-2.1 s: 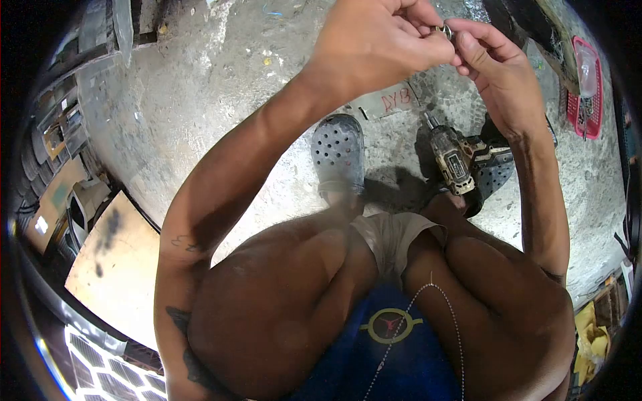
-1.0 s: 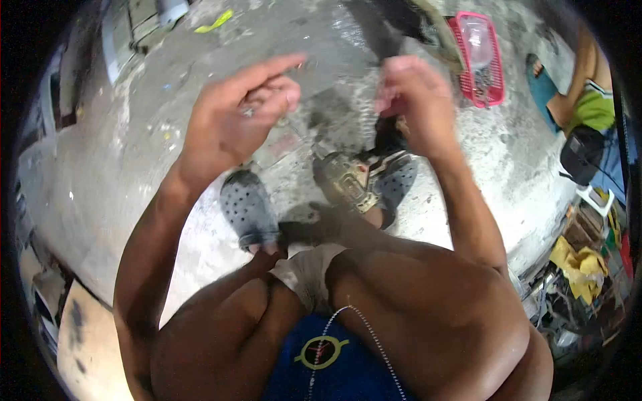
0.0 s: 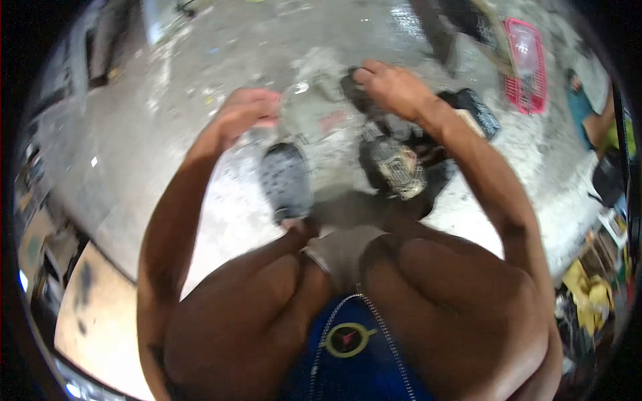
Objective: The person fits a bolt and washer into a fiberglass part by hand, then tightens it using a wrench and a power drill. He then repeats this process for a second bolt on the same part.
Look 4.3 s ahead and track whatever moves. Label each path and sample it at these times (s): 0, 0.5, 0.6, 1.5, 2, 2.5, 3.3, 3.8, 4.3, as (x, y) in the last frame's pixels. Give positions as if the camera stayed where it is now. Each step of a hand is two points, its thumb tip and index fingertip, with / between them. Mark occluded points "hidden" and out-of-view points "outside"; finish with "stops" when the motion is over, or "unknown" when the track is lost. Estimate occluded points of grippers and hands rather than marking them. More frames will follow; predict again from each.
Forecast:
gray fiberglass part with red lettering: (316, 108) (316, 108) (316, 108) (305, 116) (305, 110) (319, 102) (376, 84) (369, 90) (383, 81)
metal bolt with washer: hidden hidden hidden (278, 111) (270, 103) (282, 83) (342, 64) (353, 60) (353, 51)
left hand: (275, 103)/(283, 99) (275, 102)/(280, 101) (276, 103)/(281, 101) (277, 100)/(283, 102) (261, 99)/(266, 101) (271, 76)/(275, 79) (340, 64)/(340, 61) (349, 63)/(348, 61) (346, 61)/(342, 55)
right hand: (373, 84)/(361, 72) (510, 52)/(527, 48) (386, 66)/(383, 48) (299, 107)/(293, 101) (308, 98)/(302, 94) (335, 89)/(326, 85) (385, 79)/(378, 66) (381, 67)/(385, 60) (402, 78)/(409, 79)

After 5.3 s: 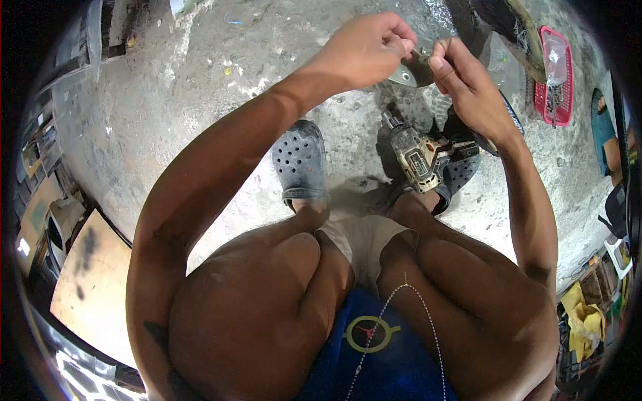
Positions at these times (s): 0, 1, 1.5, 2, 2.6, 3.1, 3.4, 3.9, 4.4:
gray fiberglass part with red lettering: (412, 73) (412, 73) (412, 73) (441, 94) (396, 63) stops
metal bolt with washer: (417, 50) (373, 28) (323, 14) (286, 8) (318, 16) (325, 28) (322, 25) (319, 22) (299, 23)
flat silver washer: hidden hidden hidden (377, 49) (361, 36) (343, 25) (309, 22) (303, 20) (294, 23)
left hand: (405, 41)/(408, 40) (369, 33)/(378, 34) outside (268, 9)/(284, 5) (300, 14)/(314, 13) (310, 28)/(321, 25) (309, 27)/(322, 23) (304, 27)/(315, 22) (283, 23)/(297, 20)
right hand: (433, 59)/(437, 63) (376, 35)/(378, 23) outside (435, 111)/(431, 71) (393, 50)/(395, 44) (351, 30)/(353, 25) (326, 18)/(324, 13) (325, 17)/(320, 11) (343, 97)/(337, 91)

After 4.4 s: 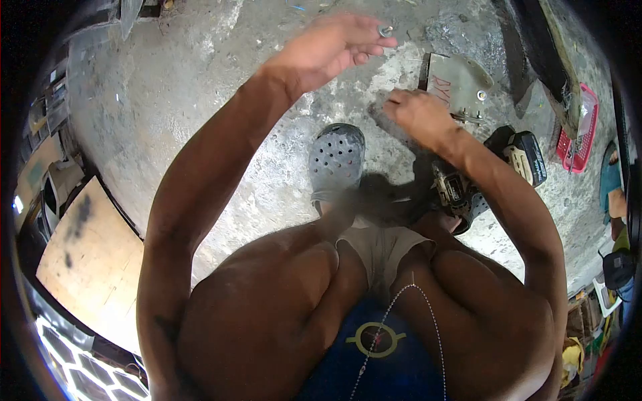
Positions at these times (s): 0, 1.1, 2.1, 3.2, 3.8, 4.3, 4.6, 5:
gray fiberglass part with red lettering: (454, 85) (454, 85) (454, 85) (454, 85) (454, 85) (463, 99) (466, 100) (444, 98)
Makita cordless impact drill: (463, 183) (463, 183) (463, 183) (463, 183) (463, 183) (465, 178) (495, 184) (520, 180)
metal bolt with washer: (385, 31) (450, 49) (464, 54) (485, 67) hidden hidden hidden hidden
flat silver washer: (386, 31) (448, 49) (464, 56) (490, 70) hidden hidden hidden hidden
left hand: (371, 27)/(382, 27) (430, 47)/(435, 53) (456, 51)/(451, 55) (471, 63)/(468, 60) (437, 69)/(428, 57) (479, 84)/(474, 68) (476, 110)/(482, 86) (462, 87)/(458, 63)
right hand: (397, 112)/(392, 104) (469, 62)/(465, 42) (474, 62)/(473, 52) (506, 59)/(475, 76) (596, 167)/(587, 165) (483, 191)/(480, 164) (504, 204)/(509, 173) (521, 199)/(525, 174)

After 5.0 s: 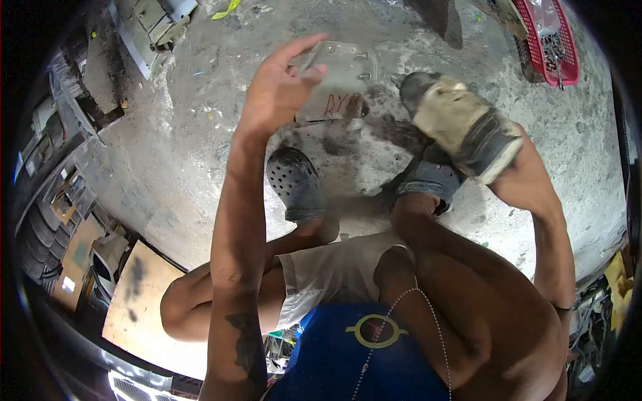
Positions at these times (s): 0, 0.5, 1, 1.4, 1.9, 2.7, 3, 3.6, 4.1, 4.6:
gray fiberglass part with red lettering: (336, 82) (327, 78) (335, 82) (336, 78) (335, 81) (335, 76) (332, 75) (310, 63) stops
Makita cordless impact drill: (466, 130) (478, 108) (448, 115) (445, 118) (442, 118) (442, 117) (441, 120) (395, 175) (407, 96) (409, 110)
silver combination wrench: (558, 68) (558, 68) (558, 68) (558, 68) (558, 68) (558, 68) (558, 68) (558, 68) (578, 64) (299, 61)
left hand: (331, 65)/(323, 41) (337, 90)/(342, 79) (344, 84)/(345, 75) (347, 83)/(348, 74) (347, 82)/(349, 74) (350, 82)/(353, 75) (345, 83)/(349, 76) (546, 127)/(553, 106) (567, 92)/(567, 77) (304, 46)/(305, 49)
right hand: (461, 161)/(460, 122) (479, 96)/(456, 108) (439, 109)/(423, 116) (436, 115)/(420, 120) (435, 121)/(419, 124) (434, 117)/(423, 122) (430, 122)/(416, 123) (411, 110)/(406, 117) (397, 113)/(383, 115) (404, 108)/(387, 107)

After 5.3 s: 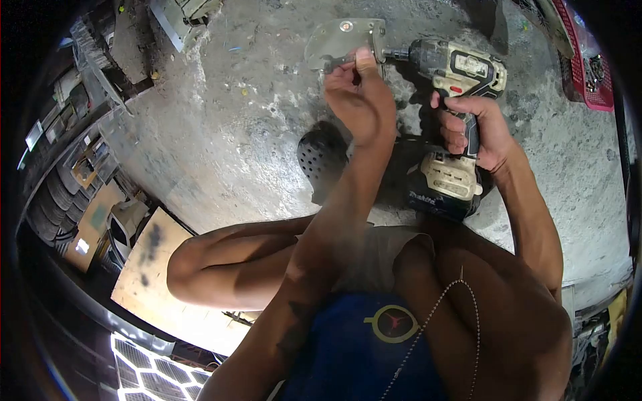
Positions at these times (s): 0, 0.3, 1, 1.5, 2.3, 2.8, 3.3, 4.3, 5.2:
Makita cordless impact drill: (462, 98) (455, 102) (447, 104) (462, 97) (442, 89) (437, 98) (437, 105) (453, 99) (527, 119)
silver combination wrench: (353, 62) (350, 64) (333, 61) (321, 37) (346, 36) (345, 33) (348, 27) (364, 27) (297, 22)
left hand: (365, 48)/(370, 59) (358, 48)/(365, 61) (341, 53)/(338, 59) (335, 29)/(339, 39) (359, 27)/(361, 38) (362, 26)/(365, 39) (365, 30)/(367, 41) (379, 31)/(378, 39) (317, 18)/(320, 23)
right hand: (450, 98)/(439, 101) (447, 103)/(440, 103) (467, 97)/(443, 94) (473, 86)/(454, 83) (460, 86)/(438, 82) (456, 100)/(434, 91) (457, 108)/(434, 95) (461, 104)/(451, 99) (536, 139)/(508, 118)

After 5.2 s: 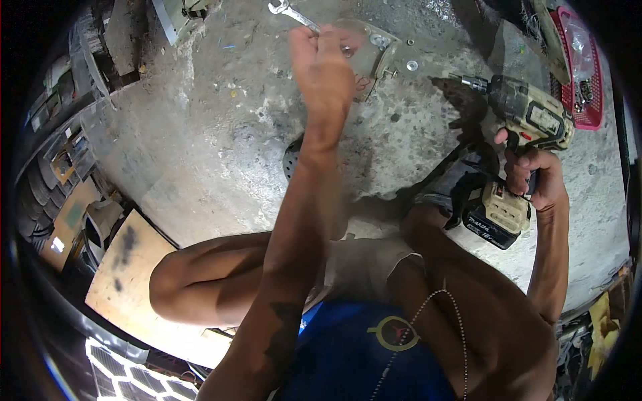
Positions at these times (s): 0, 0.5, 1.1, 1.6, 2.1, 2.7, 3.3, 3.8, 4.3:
Makita cordless impact drill: (523, 140) (529, 169) (520, 190) (530, 188) (523, 198) stops
silver combination wrench: (309, 24) (434, 129) (418, 142) stops
small metal bolt: hidden hidden (501, 134) hidden hidden (324, 69) (312, 58) (340, 34) (401, 26)
flat silver washer: (412, 65) (412, 65) (412, 65) (412, 65) hidden hidden (332, 48) (364, 24) (402, 13)
left hand: (328, 23)/(328, 29) (424, 139)/(424, 134) (509, 115)/(507, 130) (437, 84)/(430, 84) (420, 78)/(411, 70) (337, 64)/(340, 72) (324, 46)/(335, 48) (357, 28)/(366, 28) (389, 22)/(396, 11)
right hand: (525, 157)/(499, 136) (535, 176)/(539, 145) (526, 191)/(527, 163) (538, 188)/(537, 163) (481, 98)/(467, 80) (412, 30)/(405, 26) (371, 32)/(361, 22) (368, 22)/(378, 32) (411, 16)/(409, 11)

